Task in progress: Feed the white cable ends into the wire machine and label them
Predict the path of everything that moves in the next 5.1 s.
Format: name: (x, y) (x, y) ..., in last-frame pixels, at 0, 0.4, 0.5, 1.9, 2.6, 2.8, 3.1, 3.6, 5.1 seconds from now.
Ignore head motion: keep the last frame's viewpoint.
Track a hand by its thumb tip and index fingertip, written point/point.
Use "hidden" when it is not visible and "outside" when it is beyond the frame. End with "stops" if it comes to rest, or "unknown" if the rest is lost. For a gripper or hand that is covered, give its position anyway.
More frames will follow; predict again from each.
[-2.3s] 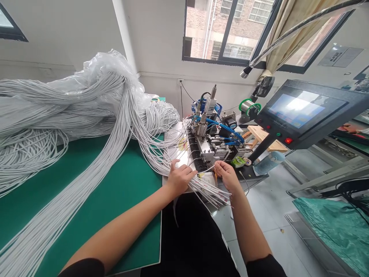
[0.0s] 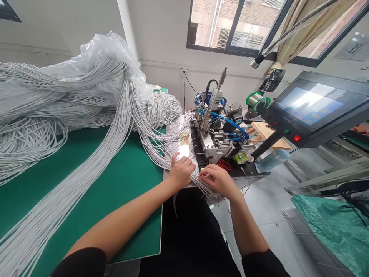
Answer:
white cable: hidden (199, 169) (202, 167) (204, 162) (203, 163) hidden hidden hidden hidden
white cable: hidden hidden hidden hidden hidden hidden hidden (218, 179) (216, 172)
left hand: (190, 170)/(193, 169) (190, 170)/(197, 166) (191, 169)/(199, 164) (186, 169)/(197, 163) (189, 170)/(196, 163) (189, 170)/(195, 163) (189, 169)/(197, 166) (194, 173)/(202, 173) (194, 176)/(203, 174)
right hand: (201, 177)/(200, 177) (203, 170)/(202, 173) (207, 167)/(206, 170) (213, 161)/(215, 166) (216, 163)/(216, 171) (225, 175)/(221, 183) (228, 194)/(226, 196) (234, 182)/(233, 183) (228, 165)/(225, 167)

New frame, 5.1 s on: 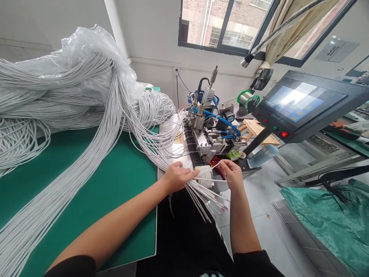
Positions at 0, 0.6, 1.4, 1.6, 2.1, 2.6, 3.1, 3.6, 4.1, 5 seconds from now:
white cable: (210, 169) (202, 161) (202, 162) (202, 163) (198, 160) (197, 161) hidden hidden hidden hidden
white cable: (211, 180) (203, 164) (207, 170) (207, 171) (203, 167) (202, 166) (205, 165) (202, 163) (199, 161) hidden
left hand: (189, 174)/(198, 172) (182, 167)/(185, 170) (185, 170)/(190, 170) (185, 170)/(194, 166) (184, 167)/(190, 163) (182, 170)/(188, 166) (185, 167)/(193, 162) (190, 167)/(186, 170) (183, 168)/(190, 164) (181, 169)/(188, 164)
right hand: (221, 162)/(219, 164) (213, 158)/(209, 158) (214, 157)/(210, 156) (211, 158)/(209, 159) (207, 159)/(208, 163) (207, 160)/(209, 164) (220, 162)/(217, 160) (216, 158)/(212, 156) (207, 160)/(208, 162) (214, 163)/(213, 170)

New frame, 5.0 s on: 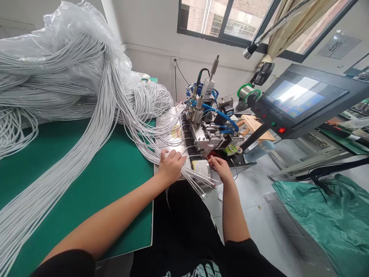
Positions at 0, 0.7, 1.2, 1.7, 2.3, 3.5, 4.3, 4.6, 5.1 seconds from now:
white cable: hidden (206, 167) (205, 163) (195, 156) (194, 156) hidden hidden hidden hidden
white cable: hidden hidden hidden hidden hidden (198, 173) (195, 156) stops
left hand: (178, 163)/(185, 158) (179, 164)/(183, 159) (187, 167)/(195, 164) (179, 165)/(187, 158) (180, 166)/(185, 160) (179, 165)/(185, 160) stops
right hand: (211, 158)/(210, 165) (221, 165)/(220, 169) (218, 152)/(217, 156) (205, 154)/(206, 158) (202, 153)/(205, 159) (209, 171)/(210, 175) (204, 154)/(204, 157) stops

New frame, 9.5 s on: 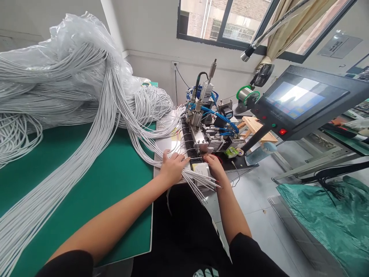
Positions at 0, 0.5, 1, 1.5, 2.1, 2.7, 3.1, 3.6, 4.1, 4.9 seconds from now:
white cable: hidden hidden (207, 165) (201, 161) (196, 158) (194, 158) hidden hidden hidden hidden
white cable: hidden hidden hidden hidden hidden hidden (198, 176) (202, 165) (200, 160) (196, 158)
left hand: (181, 167)/(190, 160) (181, 167)/(189, 158) (185, 169)/(197, 167) (183, 169)/(192, 163) (181, 167)/(187, 160) (181, 168)/(187, 160) (181, 168)/(186, 161) (183, 167)/(192, 163) (181, 165)/(191, 163) (181, 168)/(189, 160)
right hand: (203, 156)/(206, 161) (216, 171)/(214, 174) (217, 163)/(215, 163) (211, 153)/(209, 158) (204, 156)/(206, 161) (208, 158)/(209, 164) (212, 177)/(212, 180) (211, 163)/(212, 166) (207, 155)/(207, 159) (203, 156)/(206, 161)

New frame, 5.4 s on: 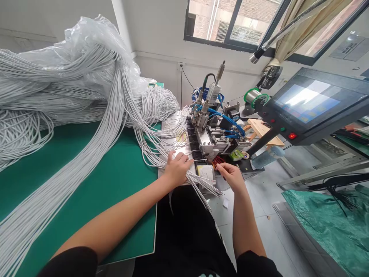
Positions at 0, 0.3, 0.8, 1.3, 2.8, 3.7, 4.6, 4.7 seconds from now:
white cable: hidden (202, 178) (201, 169) (203, 162) (200, 161) hidden hidden hidden
white cable: hidden hidden hidden hidden hidden (210, 170) (205, 162) (202, 161)
right hand: (217, 165)/(216, 171) (213, 181)/(212, 185) (212, 164)/(212, 168) (212, 154)/(212, 159) (219, 173)/(219, 178) (222, 169)/(221, 175) (212, 158)/(211, 162) (210, 159)/(211, 163)

